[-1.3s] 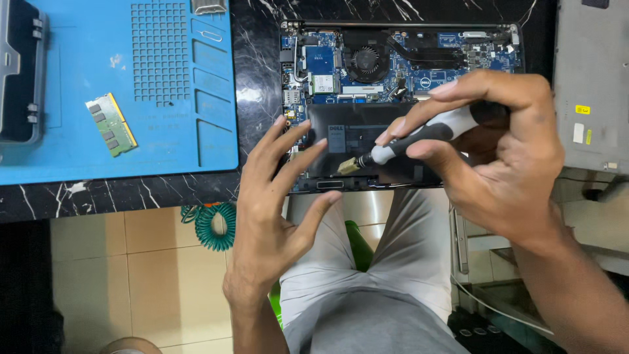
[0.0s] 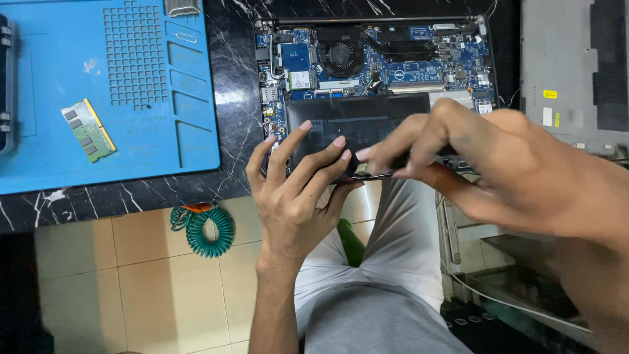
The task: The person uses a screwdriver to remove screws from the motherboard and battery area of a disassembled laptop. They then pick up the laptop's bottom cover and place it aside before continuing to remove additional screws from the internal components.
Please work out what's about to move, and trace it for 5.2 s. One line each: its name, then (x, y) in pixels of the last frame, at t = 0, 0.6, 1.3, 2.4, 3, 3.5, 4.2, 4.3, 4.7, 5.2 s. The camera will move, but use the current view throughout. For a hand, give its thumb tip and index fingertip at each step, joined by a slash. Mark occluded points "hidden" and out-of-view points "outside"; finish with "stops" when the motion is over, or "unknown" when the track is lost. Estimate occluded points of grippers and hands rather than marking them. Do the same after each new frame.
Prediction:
black and white screwdriver with yellow collar: (418, 160) (411, 155) (384, 156) (559, 190) (587, 190) (575, 196) (560, 194) (565, 191) (587, 186) (609, 168)
left hand: (359, 170)/(349, 159) (364, 187)/(345, 153) (348, 127)/(337, 125) (397, 140)/(405, 139) (442, 143)/(447, 144) (449, 143)/(458, 147) (447, 145)/(450, 152) (448, 145)/(454, 151) (456, 153)/(470, 138) (450, 175)/(455, 146)
right hand: (412, 176)/(420, 169) (385, 168)/(390, 150) (343, 170)/(386, 141) (602, 197)/outside (626, 202)/outside (614, 207)/outside (598, 186)/outside (595, 194)/outside (618, 198)/outside (569, 176)/outside

